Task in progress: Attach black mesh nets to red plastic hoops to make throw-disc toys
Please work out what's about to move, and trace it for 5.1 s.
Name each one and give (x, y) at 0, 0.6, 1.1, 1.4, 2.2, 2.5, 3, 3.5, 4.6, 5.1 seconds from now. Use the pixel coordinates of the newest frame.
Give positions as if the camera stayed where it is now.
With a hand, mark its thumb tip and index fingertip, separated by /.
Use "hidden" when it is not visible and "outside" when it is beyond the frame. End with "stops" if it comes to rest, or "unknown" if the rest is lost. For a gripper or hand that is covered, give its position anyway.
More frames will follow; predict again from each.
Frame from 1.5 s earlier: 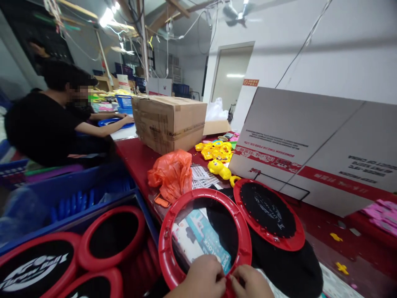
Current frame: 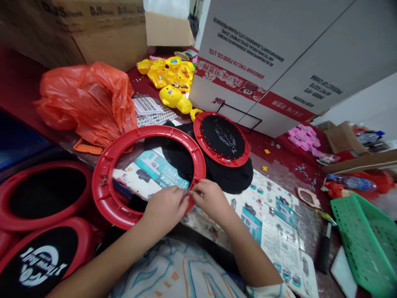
red plastic hoop without net: (149, 177) (143, 179) (141, 180) (140, 184) (140, 183) (140, 184) (139, 185) (140, 187) (154, 183) (152, 181)
left hand: (184, 196)/(182, 200) (176, 204)/(175, 211) (180, 197)/(178, 201) (178, 208)/(174, 216) (175, 209)/(174, 215) (181, 197)/(177, 209) (184, 198)/(179, 205) (183, 210)/(178, 218) (184, 209)/(186, 212) (178, 213)/(180, 217)
right hand: (193, 191)/(192, 196) (190, 187)/(190, 191) (189, 192)/(190, 197) (190, 196)/(190, 198) (190, 196)/(191, 200) (190, 196)/(191, 200) (191, 196)/(191, 199) (195, 201)/(194, 203) (199, 202)/(199, 205) (196, 199)/(196, 201)

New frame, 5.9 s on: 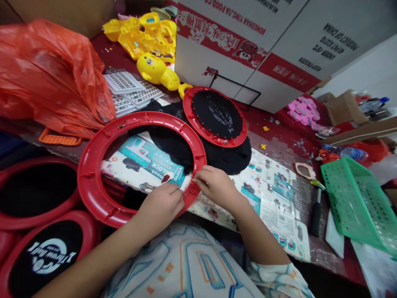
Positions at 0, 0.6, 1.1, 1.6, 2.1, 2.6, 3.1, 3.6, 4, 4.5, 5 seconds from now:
left hand: (180, 196)/(178, 204) (176, 196)/(174, 204) (176, 195)/(175, 204) (177, 196)/(174, 204) (177, 196)/(174, 205) (176, 197)/(172, 205) (186, 186)/(182, 193) (184, 187)/(181, 194) (183, 197)/(176, 201) (182, 188)/(182, 193) (175, 193)/(176, 197)

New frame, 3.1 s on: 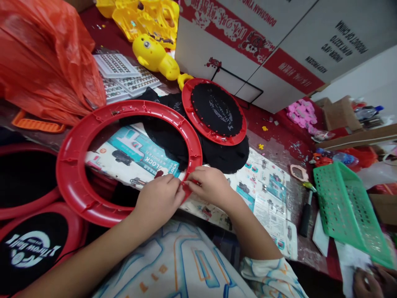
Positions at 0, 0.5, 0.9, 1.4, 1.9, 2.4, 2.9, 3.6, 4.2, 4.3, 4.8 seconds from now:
red plastic hoop without net: (129, 163) (131, 163) (135, 159) (135, 160) (135, 156) (136, 156) (135, 158) (135, 153) (135, 154) stops
left hand: (181, 183)/(176, 190) (179, 184)/(175, 191) (177, 194)/(169, 199) (177, 185)/(176, 190) (169, 190)/(170, 194) (174, 191)/(171, 191) (175, 186)/(172, 193) (172, 185)/(169, 192) (180, 184)/(174, 186) (181, 178)/(178, 182) (180, 179)/(175, 185)
right hand: (189, 181)/(190, 183) (193, 171)/(190, 173) (190, 182)/(194, 186) (198, 173)/(196, 175) (191, 175)/(193, 177) (187, 178)/(190, 180) (193, 176)/(192, 178) (192, 169)/(188, 175) (190, 172)/(193, 177) (190, 173)/(193, 177) (193, 166)/(193, 170)

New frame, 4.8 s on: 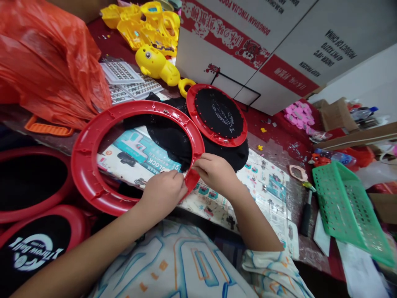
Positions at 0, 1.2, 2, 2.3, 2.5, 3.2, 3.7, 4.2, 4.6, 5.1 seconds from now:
left hand: (182, 179)/(177, 185) (184, 173)/(181, 183) (187, 174)/(184, 179) (181, 180)/(179, 186) (179, 180)/(176, 187) (188, 181)/(178, 189) (186, 178)/(182, 186) (183, 183)/(181, 192) (191, 177)/(188, 182) (188, 182)/(182, 188)
right hand: (194, 166)/(194, 170) (194, 167)/(195, 170) (198, 171)/(195, 173) (194, 168)/(193, 171) (195, 168)/(195, 173) (193, 170)/(193, 174) (199, 169)/(197, 172) (198, 170)/(198, 172) (197, 172)/(201, 176) (204, 171)/(200, 173)

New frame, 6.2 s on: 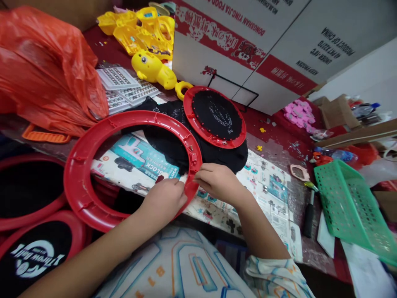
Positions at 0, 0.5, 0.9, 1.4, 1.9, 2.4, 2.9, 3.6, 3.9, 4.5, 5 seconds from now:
red plastic hoop without net: (133, 171) (136, 166) (137, 166) (136, 167) (133, 165) (133, 161) (133, 161) (133, 160) (133, 160) (133, 159) (128, 161)
left hand: (181, 189)/(179, 194) (177, 191)/(177, 197) (176, 191)/(176, 197) (179, 190)/(176, 196) (178, 189)/(177, 195) (178, 188)/(176, 194) (178, 187)/(177, 192) (177, 187)/(176, 193) (176, 187)/(175, 192) (176, 188)/(174, 194) (174, 191)/(186, 182)
right hand: (197, 178)/(196, 182) (195, 175)/(194, 177) (195, 177)/(192, 177) (192, 181)/(190, 180) (194, 182)/(194, 183) (192, 178)/(197, 184) (191, 184)/(191, 185) (192, 174)/(190, 176) (194, 172)/(191, 177) (193, 173)/(195, 178) (191, 178)/(192, 178)

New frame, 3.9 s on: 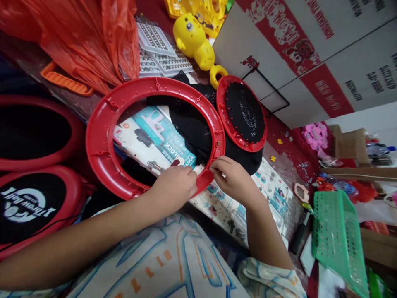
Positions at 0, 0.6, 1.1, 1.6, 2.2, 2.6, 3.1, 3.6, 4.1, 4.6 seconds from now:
red plastic hoop without net: (155, 139) (156, 138) (151, 138) (151, 136) (151, 135) (150, 135) (151, 129) (157, 122) (154, 123) (152, 127)
left hand: (192, 178)/(188, 183) (191, 179)/(187, 184) (189, 182)/(201, 175) (190, 182)/(199, 177) (191, 181)/(198, 176) (191, 182)/(198, 178) (187, 183)/(197, 177) stops
right hand: (214, 169)/(210, 172) (213, 169)/(212, 174) (211, 174)/(209, 174) (211, 169)/(209, 171) (213, 167)/(212, 170) (213, 165)/(212, 169) (210, 169)/(207, 173) (211, 169)/(208, 174) (209, 172)/(210, 175) (215, 158)/(214, 162)

